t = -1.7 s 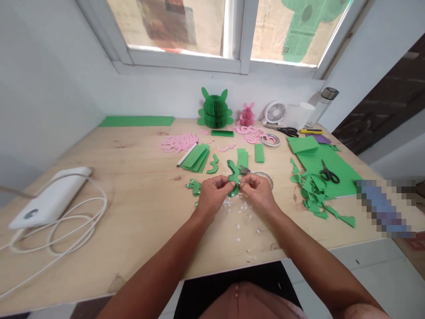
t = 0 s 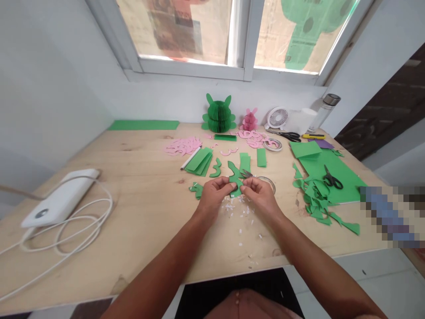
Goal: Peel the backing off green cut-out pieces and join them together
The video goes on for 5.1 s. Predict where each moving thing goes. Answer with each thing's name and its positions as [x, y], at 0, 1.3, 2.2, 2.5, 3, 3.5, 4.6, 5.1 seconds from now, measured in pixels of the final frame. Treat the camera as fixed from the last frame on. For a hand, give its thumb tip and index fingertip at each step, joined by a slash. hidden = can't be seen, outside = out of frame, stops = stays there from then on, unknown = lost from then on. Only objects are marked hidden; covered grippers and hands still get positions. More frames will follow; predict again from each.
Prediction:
green wavy paper cut-out: [236, 178] [240, 177] [243, 173] stops

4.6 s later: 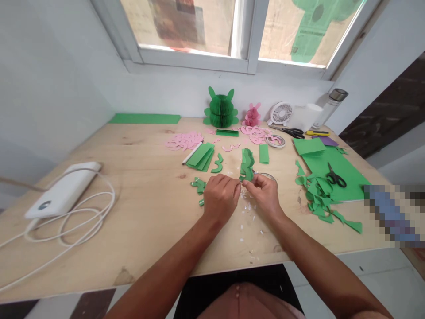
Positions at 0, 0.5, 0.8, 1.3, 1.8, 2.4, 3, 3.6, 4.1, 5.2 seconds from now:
green wavy paper cut-out: [247, 169] [245, 169] [245, 170] [247, 170] [246, 169] [244, 169] [246, 170] [242, 171] [237, 166] [242, 170]
left hand: [239, 184]/[240, 186] [237, 184]/[238, 190] [236, 186]/[238, 190] [237, 184]/[239, 186] [238, 183]/[239, 187] [234, 187]/[236, 190] [239, 182]/[240, 177] [241, 186]/[238, 186] [238, 181]/[236, 180] [240, 184]/[240, 184]

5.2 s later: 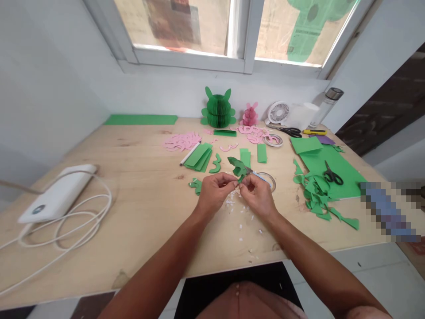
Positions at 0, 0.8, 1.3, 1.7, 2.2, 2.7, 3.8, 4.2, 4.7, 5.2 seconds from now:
green wavy paper cut-out: [240, 169] [238, 168] [238, 167] [238, 167] [239, 169] [234, 167] [231, 164] [235, 167] stops
left hand: [239, 184]/[238, 184] [238, 183]/[236, 182] [237, 182]/[236, 181] [237, 183]/[237, 182] [237, 183]/[238, 183] [237, 181]/[235, 180] [234, 177]/[231, 176] [236, 180]/[234, 179] [241, 183]/[238, 180] [243, 184]/[237, 180]
right hand: [242, 186]/[243, 190] [242, 186]/[242, 189] [242, 186]/[240, 188] [241, 185]/[239, 188] [242, 186]/[240, 189] [243, 185]/[242, 188] [244, 185]/[242, 187] [244, 178]/[241, 178] [245, 179]/[245, 182] [244, 179]/[244, 181]

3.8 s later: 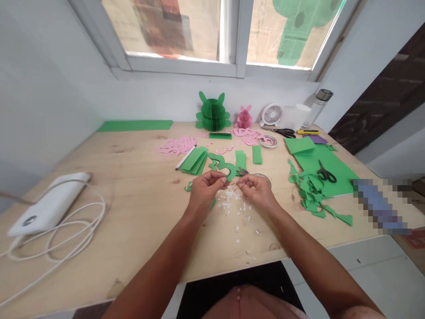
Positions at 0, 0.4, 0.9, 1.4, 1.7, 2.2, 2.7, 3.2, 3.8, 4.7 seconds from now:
green wavy paper cut-out: [226, 167] [229, 169] [234, 169] [232, 169] [235, 168] [229, 170] [233, 180] [236, 183] [234, 186] [234, 187]
left hand: [228, 179]/[226, 178] [231, 182]/[229, 181] [236, 185]/[233, 182] [237, 185]/[232, 182] [238, 185]/[233, 181] [224, 173]/[223, 172] [232, 180]/[229, 183] [234, 182]/[232, 184] stops
right hand: [239, 187]/[237, 189] [239, 180]/[236, 180] [240, 181]/[240, 183] [239, 181]/[239, 182] [240, 181]/[241, 183] [236, 183]/[237, 186] [237, 180]/[235, 179] [239, 178]/[238, 182] [237, 181]/[236, 181] [236, 181]/[237, 183]

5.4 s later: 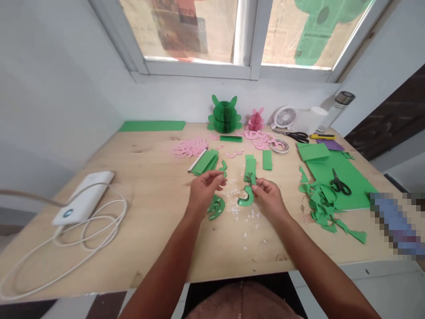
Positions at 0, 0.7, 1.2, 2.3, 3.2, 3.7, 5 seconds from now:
green wavy paper cut-out: [248, 191] [247, 194] [247, 195] [236, 218] [232, 230] [231, 235] [237, 207]
bunch of green cut-outs with tape bits: [216, 207] [212, 203] [219, 197] [210, 202] [216, 212] [214, 213] [219, 219]
left hand: [227, 179]/[226, 176] [209, 212]/[209, 210] [213, 210]/[211, 207] [202, 214]/[202, 210] [210, 217]/[210, 214] [209, 213]/[209, 210] [229, 205]/[231, 203]
right hand: [252, 187]/[252, 188] [250, 188]/[251, 189] [250, 188]/[250, 189] [238, 212]/[236, 209] [232, 223]/[231, 221] [230, 230]/[231, 228] [240, 204]/[238, 201]

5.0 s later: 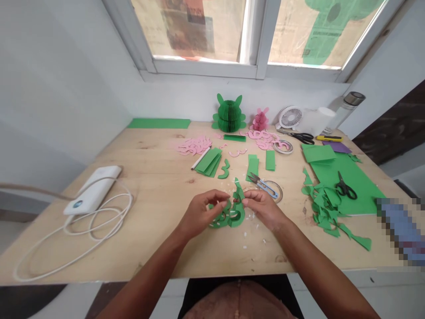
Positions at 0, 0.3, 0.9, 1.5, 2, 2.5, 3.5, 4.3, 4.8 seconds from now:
green wavy paper cut-out: [238, 206] [239, 204] [245, 194] [246, 193] [245, 195] stops
left hand: [230, 204]/[232, 202] [239, 196]/[235, 198] [242, 192]/[239, 195] [244, 196]/[241, 198] stops
right hand: [241, 203]/[240, 200] [242, 201]/[240, 199] [250, 187]/[250, 188] [246, 191]/[247, 191] [245, 191]/[246, 190] [246, 192]/[245, 190] [245, 191]/[246, 193] stops

